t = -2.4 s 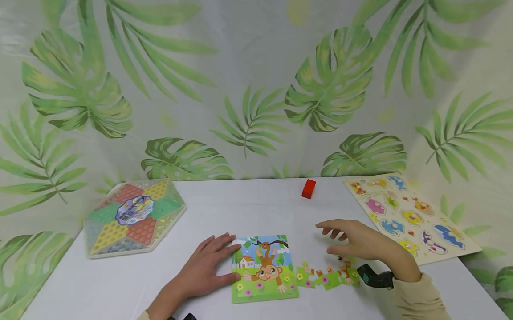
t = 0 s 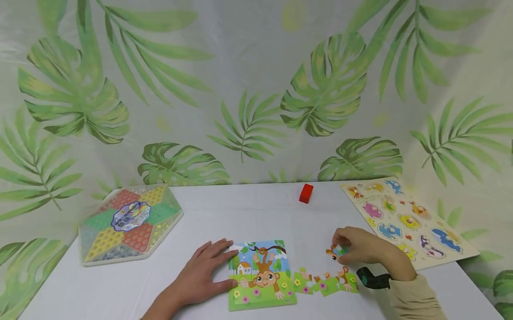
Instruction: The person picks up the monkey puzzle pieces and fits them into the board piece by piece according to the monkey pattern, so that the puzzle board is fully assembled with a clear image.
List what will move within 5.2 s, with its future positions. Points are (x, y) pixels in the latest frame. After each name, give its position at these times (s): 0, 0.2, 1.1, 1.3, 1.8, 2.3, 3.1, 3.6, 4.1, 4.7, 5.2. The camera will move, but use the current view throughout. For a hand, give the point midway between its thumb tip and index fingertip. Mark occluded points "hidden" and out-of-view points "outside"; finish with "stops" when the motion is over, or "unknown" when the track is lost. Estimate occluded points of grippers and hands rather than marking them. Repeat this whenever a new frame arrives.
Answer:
puzzle piece with monkey eye and tree: (337, 252) (337, 253) (337, 253) (336, 252) (334, 253) (327, 250) (315, 245) (308, 248) (298, 253) (292, 251) (289, 251)
right hand: (339, 253) (338, 253) (338, 253) (337, 253) (337, 253) (328, 249) (315, 245) (308, 247) (299, 252) (295, 250) (290, 251)

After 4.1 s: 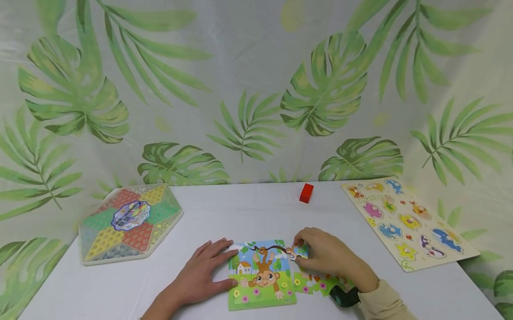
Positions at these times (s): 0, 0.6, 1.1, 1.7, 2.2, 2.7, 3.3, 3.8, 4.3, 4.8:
puzzle piece with monkey eye and tree: (297, 252) (292, 251) (289, 251) (278, 266) stops
right hand: (299, 252) (295, 250) (290, 251) (280, 266) (276, 271) (276, 271) (278, 271) (283, 265) (295, 266) (310, 275)

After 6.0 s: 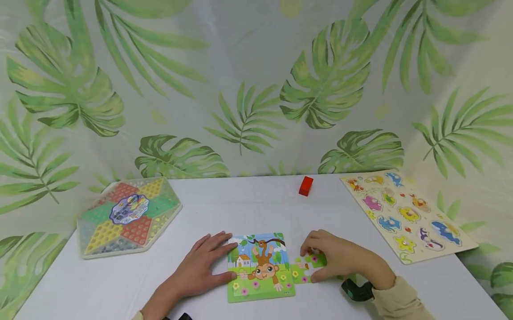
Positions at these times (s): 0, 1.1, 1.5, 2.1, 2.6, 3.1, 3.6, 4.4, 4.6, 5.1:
green corner puzzle piece with yellow and pink flowers: (301, 273) (291, 267) (273, 264) (247, 283) (244, 285) stops
right hand: (308, 266) (296, 265) (275, 262) (250, 282) (246, 282) (245, 282) (245, 285) (245, 285) (245, 284) (250, 283)

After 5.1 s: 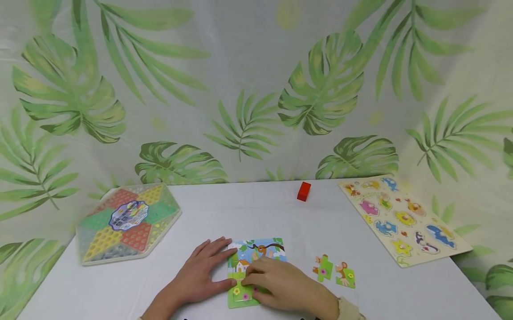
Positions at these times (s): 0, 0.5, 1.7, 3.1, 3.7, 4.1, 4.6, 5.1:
green puzzle piece with pink flower and monkey forehead: (323, 268) (323, 268) (322, 266) (318, 261) (316, 261) (316, 260) (307, 262) (295, 265)
right hand: (250, 287) (272, 280) (319, 262) (324, 258) (323, 260) (322, 259) (313, 263) (301, 266)

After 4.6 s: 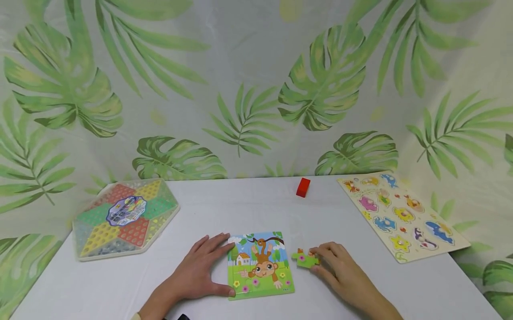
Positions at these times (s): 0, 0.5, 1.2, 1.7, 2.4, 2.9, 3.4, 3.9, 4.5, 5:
green puzzle piece with pink flower and monkey forehead: (306, 259) (294, 261) (270, 273) (263, 280) stops
right hand: (312, 259) (300, 262) (274, 270) (268, 280) (264, 277) (262, 284) stops

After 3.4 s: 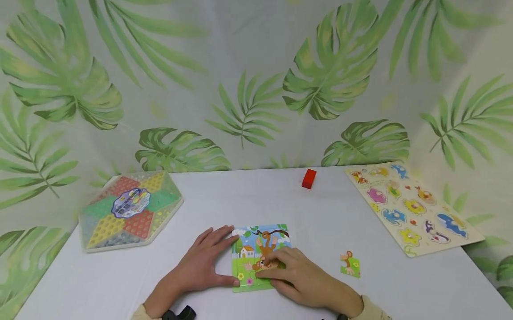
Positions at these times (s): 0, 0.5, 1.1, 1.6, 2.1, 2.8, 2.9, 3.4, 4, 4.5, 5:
right hand: (267, 277) (266, 279) (265, 276) (265, 277) (273, 274) (304, 266) (309, 265) (328, 261) (337, 261) (341, 263) (347, 264)

